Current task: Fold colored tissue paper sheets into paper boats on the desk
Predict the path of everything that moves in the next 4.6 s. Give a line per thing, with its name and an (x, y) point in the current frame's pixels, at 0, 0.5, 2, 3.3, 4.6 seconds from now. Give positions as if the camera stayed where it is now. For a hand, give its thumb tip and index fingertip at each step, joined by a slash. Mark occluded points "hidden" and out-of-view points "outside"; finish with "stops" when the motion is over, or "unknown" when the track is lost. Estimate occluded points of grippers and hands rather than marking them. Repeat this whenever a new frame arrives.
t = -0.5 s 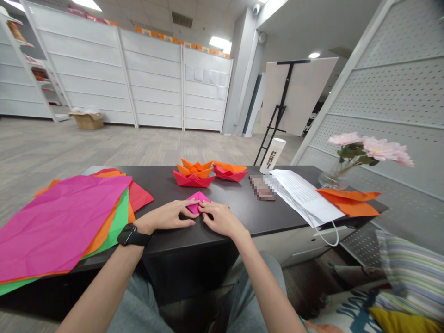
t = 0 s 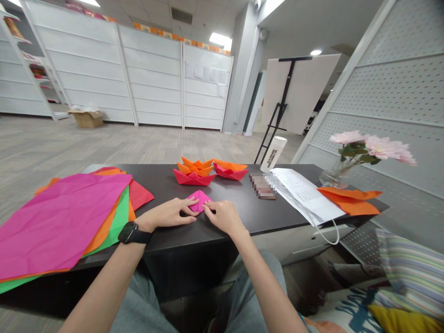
left hand: (195, 221)/(202, 217) (193, 208)/(196, 209) (192, 194)/(190, 188) (196, 195)/(195, 195) (195, 197)/(194, 195)
right hand: (206, 207)/(204, 208) (209, 202)/(212, 210) (209, 199)/(208, 194) (214, 193)/(213, 192) (214, 193)/(213, 192)

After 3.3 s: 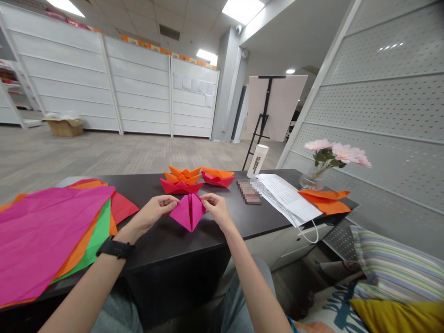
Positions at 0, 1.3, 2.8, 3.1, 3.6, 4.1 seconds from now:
magenta folded paper boat: (189, 212) (190, 211) (189, 211) (185, 208) (189, 202) (186, 207)
left hand: (181, 203)/(181, 204) (181, 206)/(180, 204) (179, 205)/(177, 201) (176, 199)/(177, 197) (172, 199)/(172, 187) (170, 201)/(170, 195)
right hand: (200, 201)/(199, 200) (201, 201)/(199, 199) (200, 200)/(199, 199) (200, 200)/(197, 201) (208, 199)/(208, 193) (202, 202)/(201, 200)

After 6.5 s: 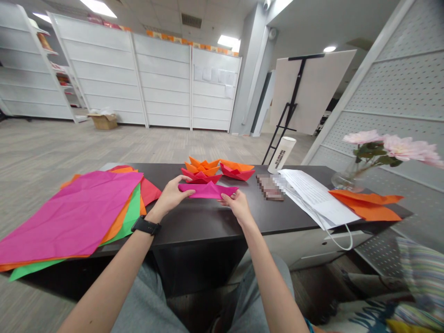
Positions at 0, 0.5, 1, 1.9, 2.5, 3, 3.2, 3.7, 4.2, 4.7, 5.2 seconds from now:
magenta folded paper boat: (208, 191) (208, 189) (207, 195) (236, 182) (238, 182) (238, 182) (238, 183) (243, 183) stops
magenta tissue paper sheet: (75, 211) (75, 211) (75, 211) (75, 211) (75, 211) (75, 211) (75, 211) (75, 211) (75, 211) (88, 222) hidden
left hand: (196, 191)/(192, 182) (194, 185)/(191, 183) (196, 197)/(195, 189) (199, 200)/(203, 187) (199, 200)/(203, 188) (198, 200)/(203, 188) (199, 200)/(203, 188) (196, 194)/(200, 189) (90, 250)/(78, 223) (53, 268)/(65, 249) (88, 282)/(111, 255)
right hand: (219, 193)/(223, 192) (225, 188)/(224, 189) (222, 194)/(222, 188) (245, 182)/(242, 181) (245, 182)/(243, 178) (247, 180)/(239, 179) (248, 178)/(241, 176) (216, 207)/(213, 204) (220, 208)/(215, 208) (221, 216)/(215, 213) (218, 228)/(216, 206)

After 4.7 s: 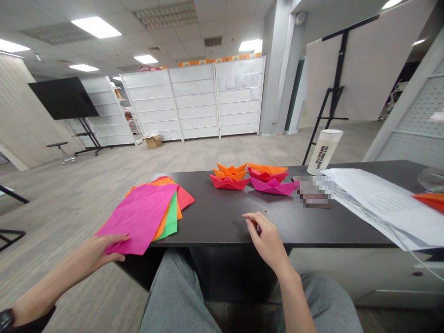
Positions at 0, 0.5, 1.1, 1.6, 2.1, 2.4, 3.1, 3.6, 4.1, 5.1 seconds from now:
magenta tissue paper sheet: (141, 215) (179, 218) (229, 250) (235, 228) (234, 223) (235, 228) (232, 215) (236, 231) (238, 223) (231, 221)
left hand: (125, 251)/(131, 239) (143, 263)/(157, 245) outside/(237, 285) (203, 246)/(208, 239) (203, 247)/(210, 233) (201, 238)/(206, 238) (216, 236)/(221, 221) (220, 256)/(219, 233) (213, 227)/(210, 223) (205, 251)/(217, 235)
right hand: (248, 221)/(242, 218) (246, 233)/(241, 210) (256, 258)/(244, 251) (263, 238)/(258, 236) (266, 238)/(262, 236) (262, 241)/(253, 239) (227, 249)/(220, 231) (267, 242)/(259, 236) (252, 238)/(249, 233) (247, 256)/(243, 229)

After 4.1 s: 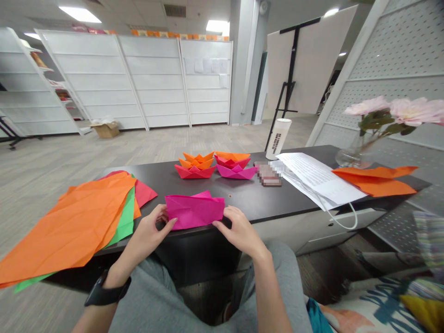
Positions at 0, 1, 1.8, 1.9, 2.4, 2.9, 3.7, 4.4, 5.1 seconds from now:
left hand: (176, 219)/(173, 214) (168, 244)/(180, 226) (174, 218)/(168, 210) (172, 217)/(169, 216) (171, 229)/(178, 226) (188, 243)/(199, 233) (193, 220)/(198, 218) (186, 236)/(191, 213) (190, 203)/(196, 194)
right hand: (214, 222)/(212, 218) (210, 239)/(207, 215) (209, 234)/(205, 214) (209, 235)/(204, 214) (214, 229)/(213, 198) (231, 216)/(221, 216) (210, 206)/(209, 205) (201, 220)/(197, 208) (200, 219)/(197, 209)

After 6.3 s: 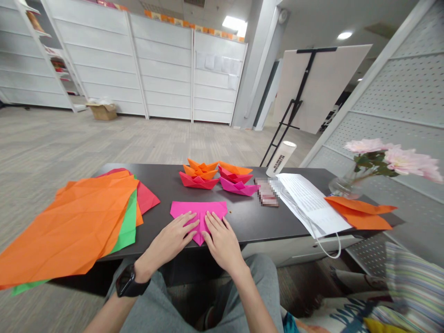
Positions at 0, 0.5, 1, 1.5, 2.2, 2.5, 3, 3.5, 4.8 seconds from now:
left hand: (193, 233)/(202, 225) (195, 236)/(204, 223) (196, 235)/(203, 227) (195, 239)/(203, 230) (201, 239)/(206, 225) stops
right hand: (204, 232)/(203, 217) (203, 233)/(202, 217) (202, 233)/(198, 217) (204, 226)/(207, 209) (213, 208)/(208, 199) (213, 210)/(208, 201) (210, 209)/(207, 210) (212, 212)/(205, 213) (210, 213)/(206, 210)

